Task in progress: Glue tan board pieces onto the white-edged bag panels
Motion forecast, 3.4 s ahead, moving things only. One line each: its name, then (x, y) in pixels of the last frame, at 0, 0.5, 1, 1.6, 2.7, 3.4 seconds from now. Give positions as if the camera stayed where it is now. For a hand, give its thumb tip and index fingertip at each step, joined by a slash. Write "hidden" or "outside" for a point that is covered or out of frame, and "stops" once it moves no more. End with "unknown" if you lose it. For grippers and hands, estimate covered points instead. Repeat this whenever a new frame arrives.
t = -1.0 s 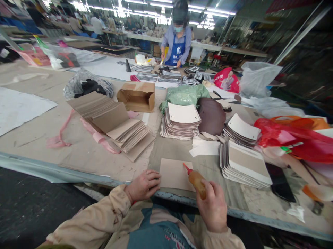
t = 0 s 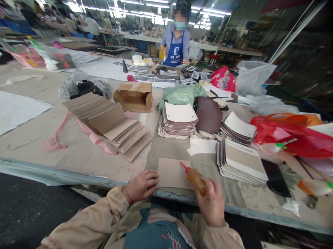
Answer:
amber glue bottle with red nozzle: (196, 179) (205, 185) (183, 180) (183, 176) (214, 188) (211, 181)
right hand: (198, 184)/(202, 178) (203, 189)/(212, 183) (185, 185)/(188, 178) (186, 182)/(189, 175) (215, 192)/(221, 186) (212, 186)/(217, 179)

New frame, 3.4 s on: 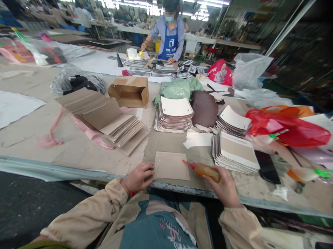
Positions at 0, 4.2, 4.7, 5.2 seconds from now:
amber glue bottle with red nozzle: (206, 172) hidden (262, 186) (262, 186)
tan board piece: (172, 166) hidden (143, 147) (165, 154)
white-edged bag panel: (176, 107) hidden (170, 170) (169, 171)

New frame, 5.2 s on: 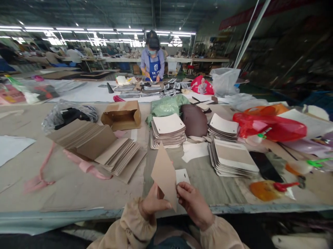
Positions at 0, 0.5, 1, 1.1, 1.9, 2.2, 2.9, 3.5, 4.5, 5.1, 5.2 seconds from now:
tan board piece: (165, 175) (184, 184) (172, 188) stops
right hand: (177, 187)/(177, 189) (204, 183)/(205, 180) (191, 183)/(191, 180) (188, 183)/(189, 181) stops

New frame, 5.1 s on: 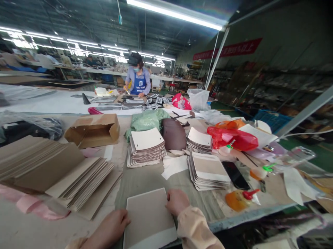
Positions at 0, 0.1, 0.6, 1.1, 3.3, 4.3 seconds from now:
amber glue bottle with red nozzle: (239, 200) (239, 200) (239, 200) (239, 200) (192, 215) (153, 216)

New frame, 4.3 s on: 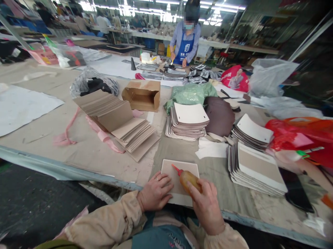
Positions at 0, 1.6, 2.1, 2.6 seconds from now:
amber glue bottle with red nozzle: (189, 181) hidden hidden (312, 228)
left hand: (170, 197)/(175, 187) (167, 195)/(171, 187) (166, 191)/(171, 187) (157, 175)/(160, 173)

